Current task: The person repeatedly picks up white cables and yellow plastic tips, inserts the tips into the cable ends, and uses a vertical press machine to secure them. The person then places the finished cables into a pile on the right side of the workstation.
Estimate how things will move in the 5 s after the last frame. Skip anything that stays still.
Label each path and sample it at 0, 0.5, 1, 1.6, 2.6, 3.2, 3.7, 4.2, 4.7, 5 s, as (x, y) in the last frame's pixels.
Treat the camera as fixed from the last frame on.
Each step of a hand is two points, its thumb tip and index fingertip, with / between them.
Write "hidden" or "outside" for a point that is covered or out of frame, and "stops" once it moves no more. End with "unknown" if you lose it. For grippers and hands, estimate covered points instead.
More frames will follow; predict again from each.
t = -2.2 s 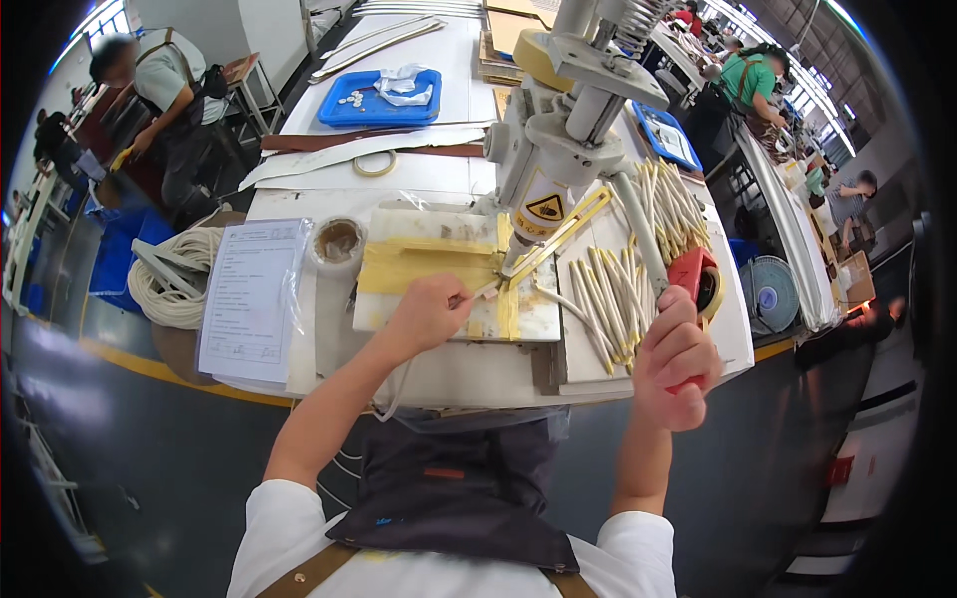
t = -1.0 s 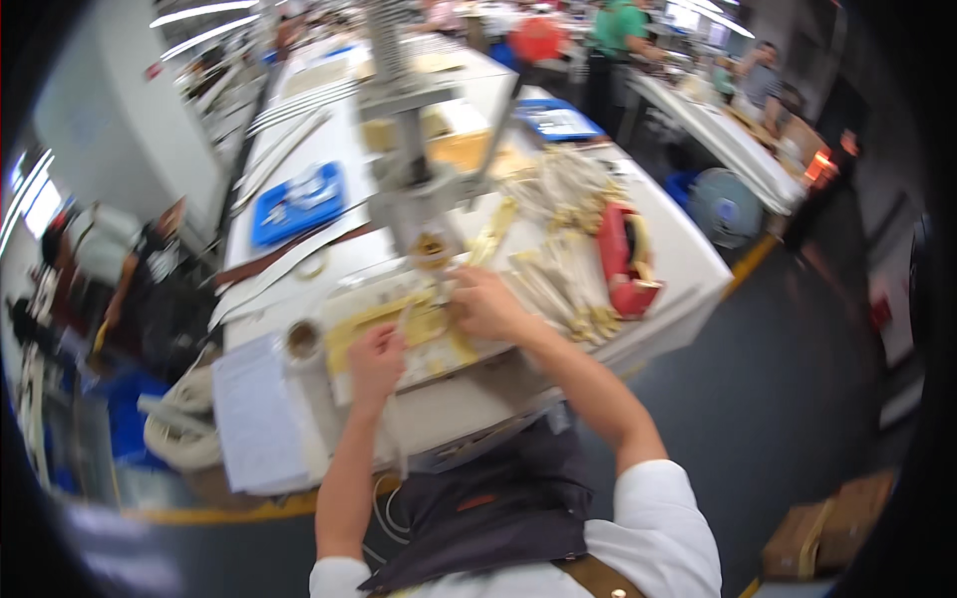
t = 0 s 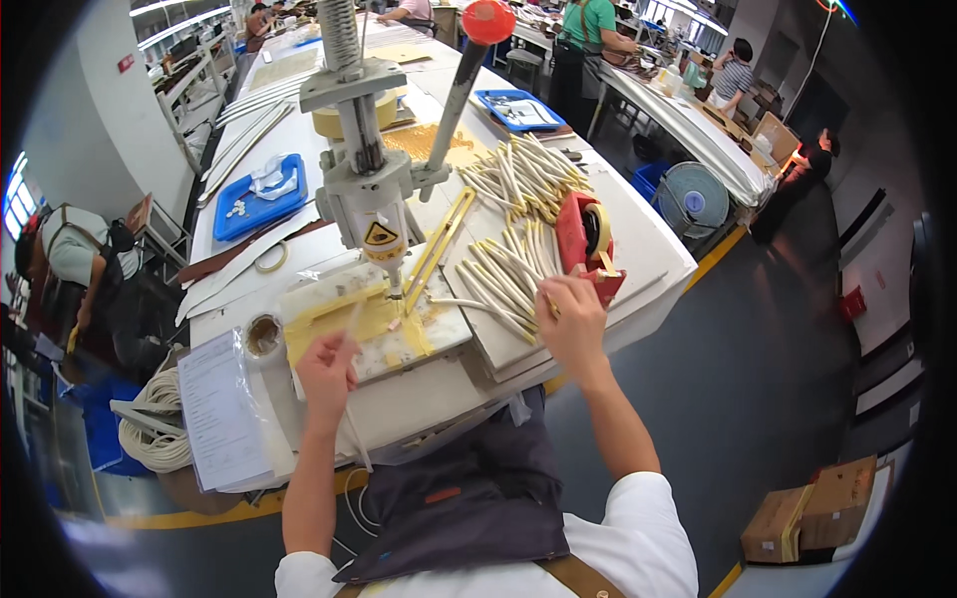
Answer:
long white cord: (348, 329) (379, 433) (340, 365) (346, 357) (361, 390) (458, 373) (445, 365) (457, 356) (493, 368) (494, 371)
strip of yellow tape: hidden hidden hidden hidden (601, 258) (607, 266) (613, 268) (608, 300) (474, 425) (454, 425)
left hand: (351, 340)/(349, 333) (341, 459)/(335, 443) (289, 389)/(286, 382) (292, 386)/(290, 380) (321, 421)/(322, 420) (397, 429)/(407, 428) (393, 426)/(401, 425) (404, 420)/(413, 416) (445, 428)/(453, 415) (449, 432)/(453, 416)
right hand: (539, 295)/(540, 285) (432, 416)/(430, 408) (397, 352)/(402, 344) (406, 346)/(404, 334) (606, 262)/(611, 271) (614, 257)/(608, 265) (627, 273)/(616, 269) (610, 304)/(604, 317) (478, 426)/(493, 429) (462, 423)/(481, 427)

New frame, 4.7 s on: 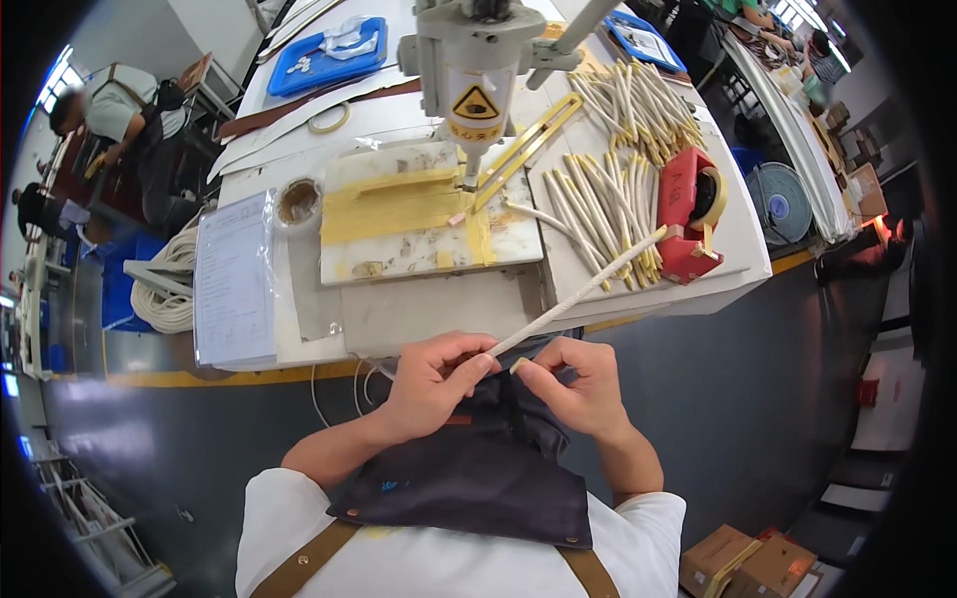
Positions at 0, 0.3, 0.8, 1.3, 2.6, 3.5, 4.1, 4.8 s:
long white cord: (561, 306) (562, 312) (582, 337) (592, 347) (587, 367) (577, 356) (532, 311) (490, 243)
strip of yellow tape: (519, 365) (497, 359) (500, 381) (524, 386) (507, 385) (498, 384) (473, 344) (455, 269)
left hand: (485, 360)/(497, 345) (488, 366)/(498, 348) (501, 369)/(501, 364) (515, 403)/(514, 398) (498, 393)/(494, 396) (487, 380)/(493, 400) (458, 360)/(463, 356) (420, 308)/(416, 300)
right hand: (522, 369)/(537, 375) (507, 360)/(526, 370) (515, 386)/(529, 369) (528, 364)/(520, 359) (516, 380)/(515, 371) (518, 388)/(507, 379) (497, 339)/(487, 322) (527, 212)/(526, 198)

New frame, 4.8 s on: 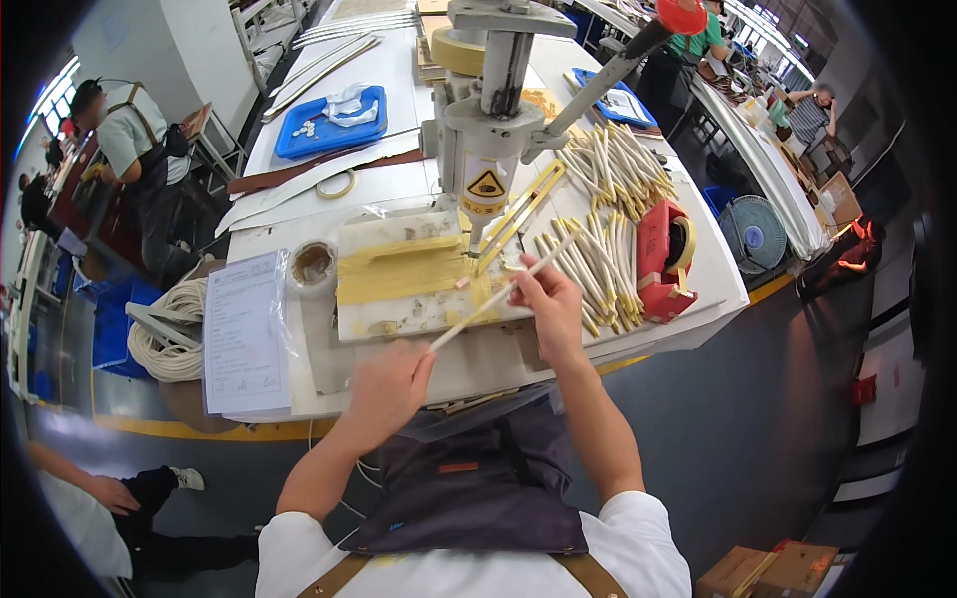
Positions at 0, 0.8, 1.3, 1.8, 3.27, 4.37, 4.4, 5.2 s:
press lever with red knob: (616, 70) (616, 70) (616, 70) (616, 70) (616, 70) (612, 88) (610, 89) (618, 71)
long white cord: (490, 302) (461, 281) (457, 283) (461, 285) (483, 257) (426, 273) (428, 269) (417, 267)
strip of yellow tape: (461, 326) (474, 270) hidden hidden hidden hidden hidden hidden
left hand: (431, 362)/(427, 356) (428, 314)/(429, 305) (429, 313)/(431, 300) (428, 315)/(444, 295) (439, 307)/(455, 286) (423, 289)/(423, 274) (423, 287)/(421, 271) (416, 283)/(411, 274)
right hand: (522, 273)/(519, 260) (495, 245)/(508, 227) (497, 249)/(506, 238) (502, 250)/(512, 240) (542, 209)/(545, 191) outside/(641, 5) outside (482, 262)/(471, 258)

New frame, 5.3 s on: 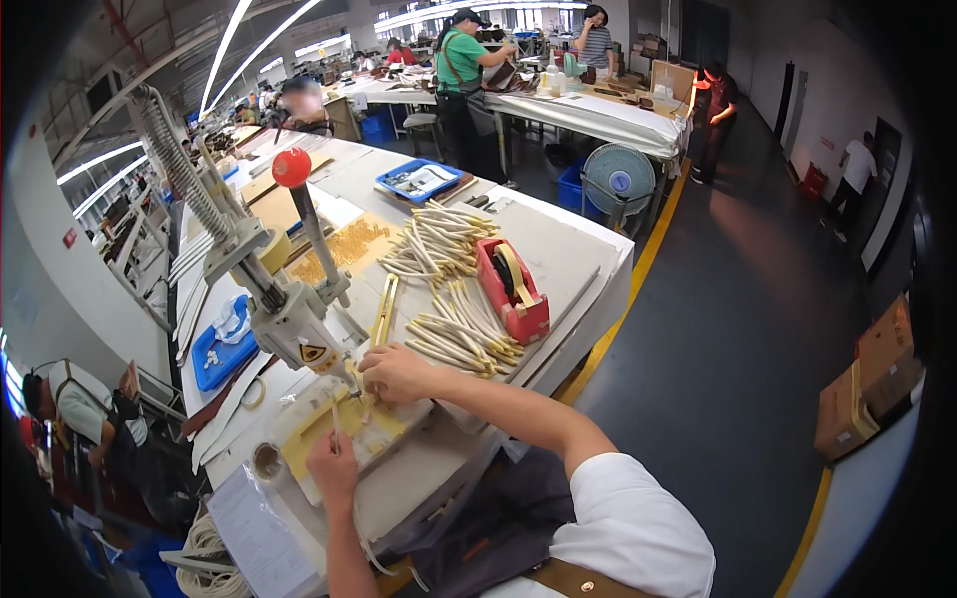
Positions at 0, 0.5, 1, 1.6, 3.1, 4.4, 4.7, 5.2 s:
long white cord: (336, 423) (345, 422) (394, 463) (405, 523) (339, 455) (428, 429) (426, 421) (467, 420)
short white cord piece with yellow tips: (380, 326) (462, 323) hidden hidden hidden hidden hidden hidden
strip of yellow tape: hidden hidden hidden hidden hidden (543, 304) (552, 314) (456, 486)
left hand: (342, 434)/(336, 429) (350, 433)/(344, 429) (399, 467)/(396, 457) (396, 539)/(391, 526) (306, 493)/(303, 487) (392, 499)/(404, 496) (397, 496)/(407, 488) (444, 494)/(441, 480)
right hand: (383, 392)/(375, 392) (470, 339)/(465, 334) (433, 446)/(420, 428) (430, 510)/(424, 504) (383, 429)/(381, 424) (552, 313)/(546, 323) (554, 319)/(556, 329) (459, 489)/(472, 483)

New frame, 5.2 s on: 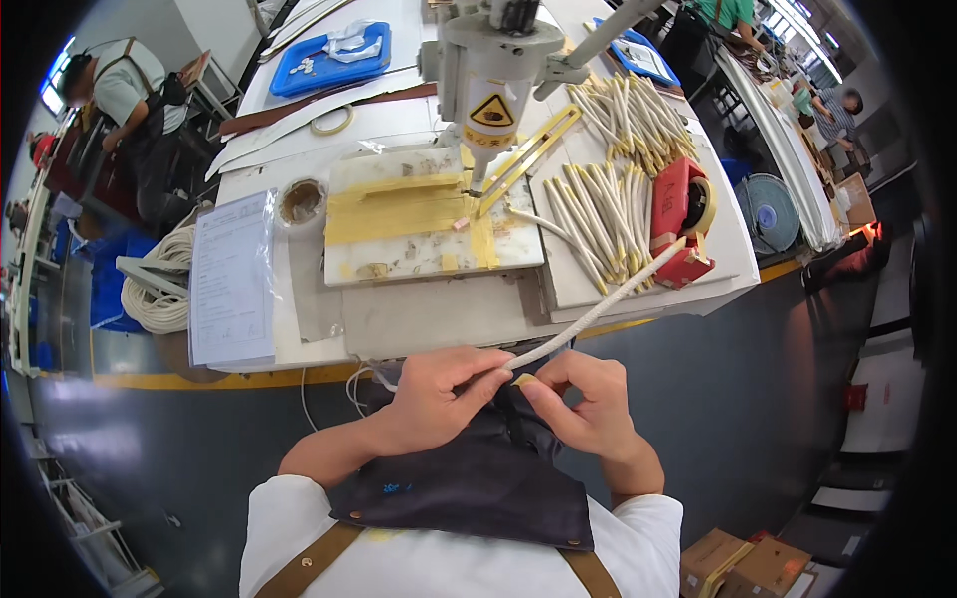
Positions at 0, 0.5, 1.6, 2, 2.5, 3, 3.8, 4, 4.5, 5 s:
long white cord: (586, 318) (587, 324) (604, 362) (588, 340) (574, 344) (570, 349) (499, 267) (481, 225) (463, 218) (465, 219)
strip of yellow tape: (525, 380) (512, 368) (516, 403) (513, 398) (515, 386) (504, 385) (483, 277) (481, 225) (475, 212) hidden
left hand: (500, 376)/(507, 359) (499, 380)/(506, 360) (519, 419)/(510, 404) (503, 399)/(500, 434) (490, 400)/(494, 369) (489, 388)/(491, 411) (431, 326)/(421, 298) (417, 275)/(417, 261) (408, 266)/(431, 238) (399, 267)/(433, 233)
right hand: (527, 387)/(542, 388) (520, 374)/(530, 373) (529, 397)/(528, 389) (513, 384)/(509, 371) (518, 394)/(508, 368) (502, 391)/(501, 380) (545, 224)/(534, 221) (529, 182)/(533, 179) (509, 170)/(532, 156) (506, 180)/(517, 164)

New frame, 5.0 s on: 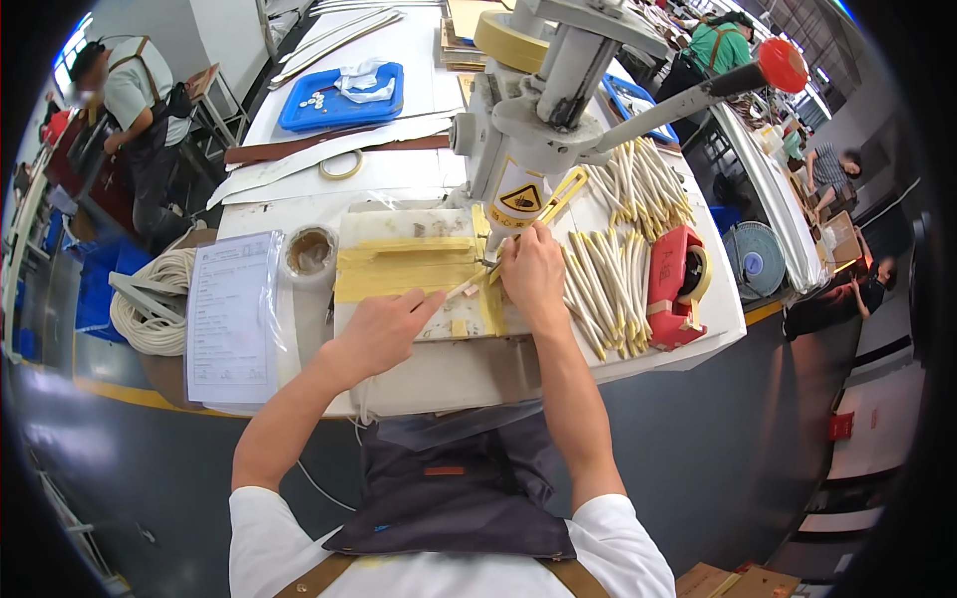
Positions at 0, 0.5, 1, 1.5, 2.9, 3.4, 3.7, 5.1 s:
press lever with red knob: (685, 105) (685, 105) (685, 105) (685, 105) (636, 230) (647, 93) stops
long white cord: (471, 281) (473, 282) (474, 281) (474, 279) (463, 289) (401, 303) (409, 336) (445, 425)
short white cord piece with yellow tips: hidden hidden hidden hidden (544, 230) (544, 230) (547, 213) (519, 398)
left hand: (406, 326)/(441, 295) (408, 323)/(449, 289) (416, 325)/(451, 291) (417, 318)/(451, 291) (418, 321)/(450, 291) (390, 338)/(392, 310) (402, 366)/(411, 352) (484, 471)/(494, 456)
right hand: (512, 243)/(523, 226) (511, 244)/(518, 233) (508, 246)/(514, 244) (508, 244)/(517, 231) (730, 376)/(673, 371) (681, 134)/(667, 102) (502, 275)/(492, 263) (532, 323)/(528, 306)

